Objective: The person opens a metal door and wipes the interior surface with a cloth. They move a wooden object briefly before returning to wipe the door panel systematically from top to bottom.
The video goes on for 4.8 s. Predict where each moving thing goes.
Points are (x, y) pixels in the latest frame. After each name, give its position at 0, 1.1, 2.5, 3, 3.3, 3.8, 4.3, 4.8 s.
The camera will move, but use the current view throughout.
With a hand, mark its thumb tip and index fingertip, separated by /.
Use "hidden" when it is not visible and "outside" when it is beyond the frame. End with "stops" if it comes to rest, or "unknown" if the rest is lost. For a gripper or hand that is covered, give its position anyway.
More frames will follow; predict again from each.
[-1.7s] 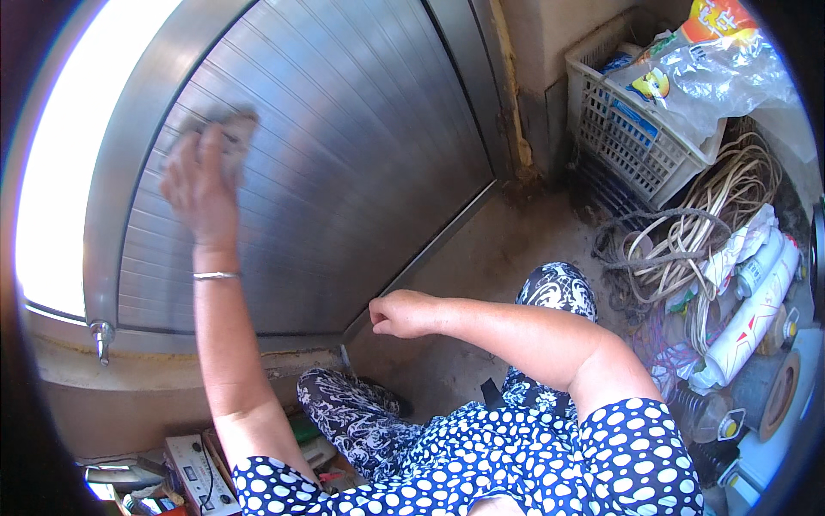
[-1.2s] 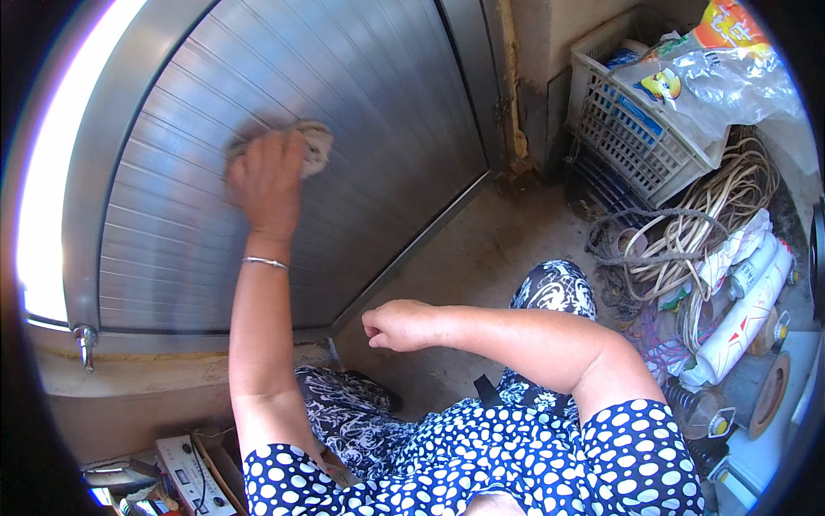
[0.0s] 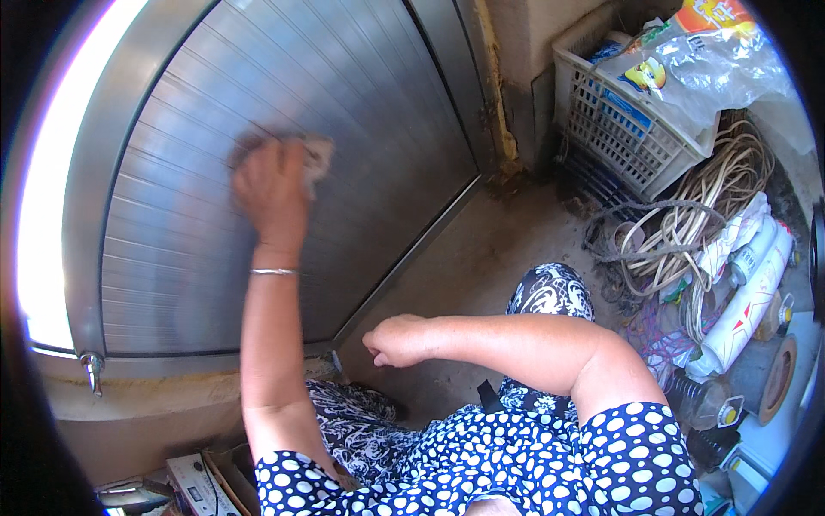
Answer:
grey-beige cleaning cloth: (294, 160) (374, 204) (306, 102) (387, 180) (398, 199) (287, 74) (316, 82) (391, 170)
left hand: (291, 171)/(295, 144) (389, 210)/(393, 198) (305, 103)/(317, 77) (401, 188)/(408, 175) (415, 205)/(419, 195) (286, 90)/(297, 52) (315, 91)/(328, 64) (409, 177)/(415, 166)
right hand: (378, 364)/(378, 353) (389, 386)/(392, 378) (390, 357)/(392, 347) (394, 372)/(392, 367) (397, 374)/(394, 373) (395, 358)/(392, 351) (397, 356)/(395, 349) (406, 373)/(402, 370)

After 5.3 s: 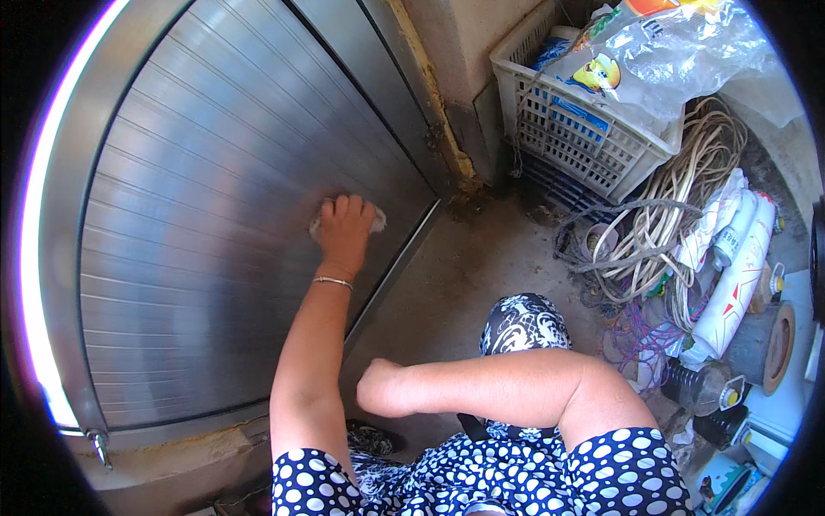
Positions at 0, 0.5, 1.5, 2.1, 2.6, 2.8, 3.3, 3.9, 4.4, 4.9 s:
grey-beige cleaning cloth: (346, 217) (176, 62) (363, 198) (293, 120) (247, 44) (300, 92) (367, 171) (249, 156) (178, 220) (308, 274)
left hand: (363, 220)/(365, 210) (177, 80)/(183, 37) (381, 205)/(385, 192) (301, 124)/(311, 95) (266, 44)/(278, 18) (330, 90)/(339, 75) (388, 180)/(393, 169) (253, 173)/(256, 135) (191, 244)/(174, 206) (324, 283)/(328, 263)
right hand: (385, 405)/(381, 403) (376, 384)/(371, 379) (394, 411)/(387, 408) (381, 394)/(377, 389) (382, 387)/(384, 385) (382, 387)/(384, 385) (381, 397)/(382, 392) (384, 381)/(382, 378) (395, 383)/(392, 380) (403, 396)/(399, 390)

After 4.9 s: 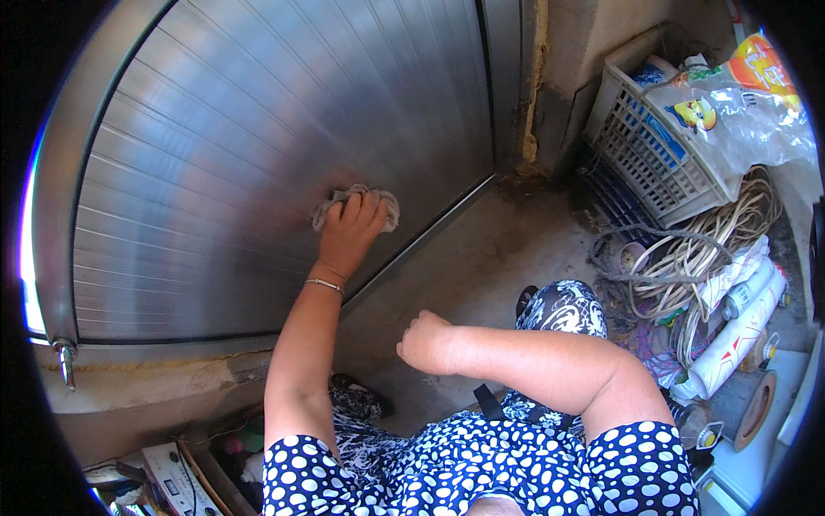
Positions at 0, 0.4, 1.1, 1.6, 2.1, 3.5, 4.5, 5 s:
grey-beige cleaning cloth: (357, 208) (372, 229) (124, 167) (303, 233) (329, 259) (298, 284) (115, 275) (243, 308)
left hand: (371, 221)/(382, 201) (385, 239)/(392, 223) (138, 180)/(115, 146) (312, 246)/(324, 223) (345, 267)/(351, 252) (312, 292)/(319, 277) (127, 285)/(102, 267) (247, 318)/(250, 299)
right hand: (424, 357)/(420, 351) (422, 360)/(417, 354) (418, 338)/(414, 335) (427, 346)/(420, 339) (426, 349)/(420, 341) (431, 353)/(419, 343) (419, 335)/(418, 332) (420, 354)/(414, 348)

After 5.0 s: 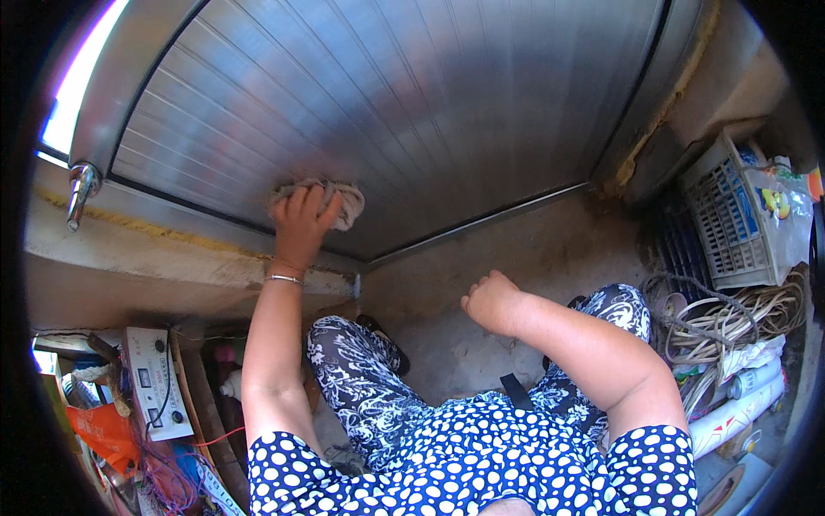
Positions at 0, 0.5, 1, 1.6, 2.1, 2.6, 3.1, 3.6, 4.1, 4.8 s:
grey-beige cleaning cloth: (322, 203) (318, 227) (145, 136) (265, 212) (310, 242) (213, 192) (149, 155) (284, 222) (309, 236) (182, 83)
left hand: (321, 214)/(336, 195) (326, 236)/(336, 220) (150, 155)/(132, 126) (264, 219)/(268, 199) (318, 250)/(325, 235) (214, 207)/(215, 178) (158, 170)/(130, 156) (283, 230)/(283, 210) (313, 246)/(318, 226) (183, 104)/(157, 71)

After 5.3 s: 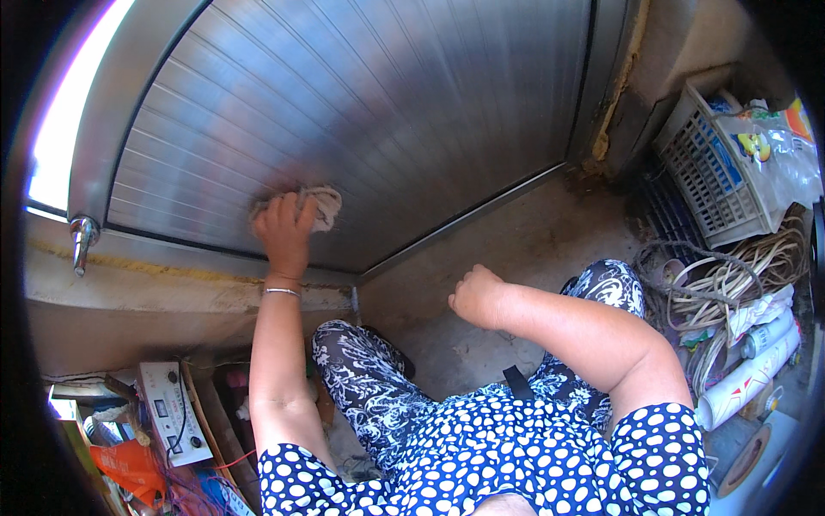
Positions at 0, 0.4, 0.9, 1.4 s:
grey-beige cleaning cloth: (304, 209) (331, 236) (195, 121) (305, 170)
left hand: (303, 216)/(309, 197) (341, 243)/(348, 229) (195, 149)/(185, 103) (300, 177)/(305, 155)
right hand: (475, 311)/(467, 303) (472, 308)/(467, 302) (474, 293)/(468, 288) (475, 302)/(471, 296)

